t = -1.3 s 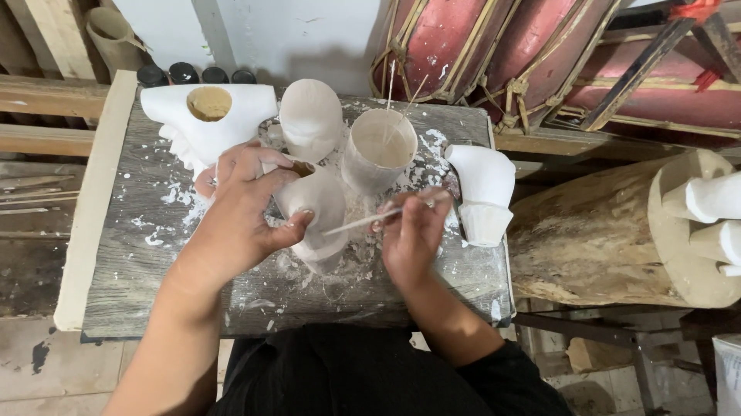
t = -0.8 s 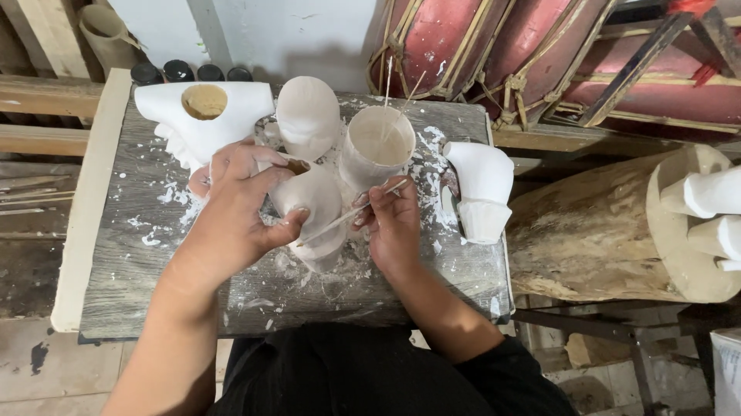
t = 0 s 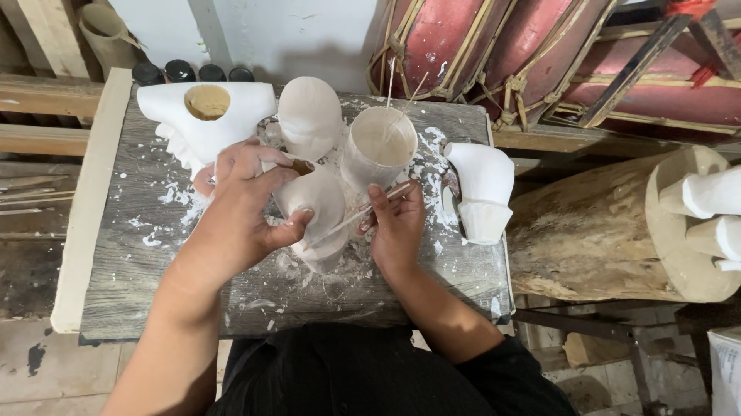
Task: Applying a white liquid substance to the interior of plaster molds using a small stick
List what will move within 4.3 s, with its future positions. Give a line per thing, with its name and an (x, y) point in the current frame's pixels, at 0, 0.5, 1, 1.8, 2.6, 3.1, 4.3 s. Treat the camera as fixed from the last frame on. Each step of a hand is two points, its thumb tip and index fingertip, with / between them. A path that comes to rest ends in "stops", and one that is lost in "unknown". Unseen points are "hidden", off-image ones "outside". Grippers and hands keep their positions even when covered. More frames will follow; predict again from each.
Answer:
small thin white-coated stick: (361, 213) (374, 246) (371, 254) (379, 253) (382, 252) (373, 252) (377, 257)
right hand: (372, 192)/(386, 201) (396, 245)/(403, 242) (394, 262)/(405, 253) (396, 257)/(406, 256) (404, 262)/(448, 252) (391, 255)/(407, 242) (390, 261)/(397, 249)

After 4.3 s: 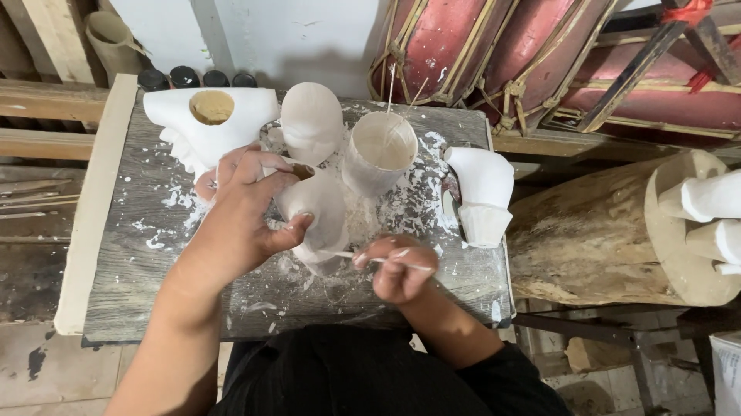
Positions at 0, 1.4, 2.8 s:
small thin white-coated stick: (376, 259) (389, 239) (390, 245)
right hand: (390, 263)/(397, 251) (402, 237)/(407, 231) (414, 246)/(423, 238)

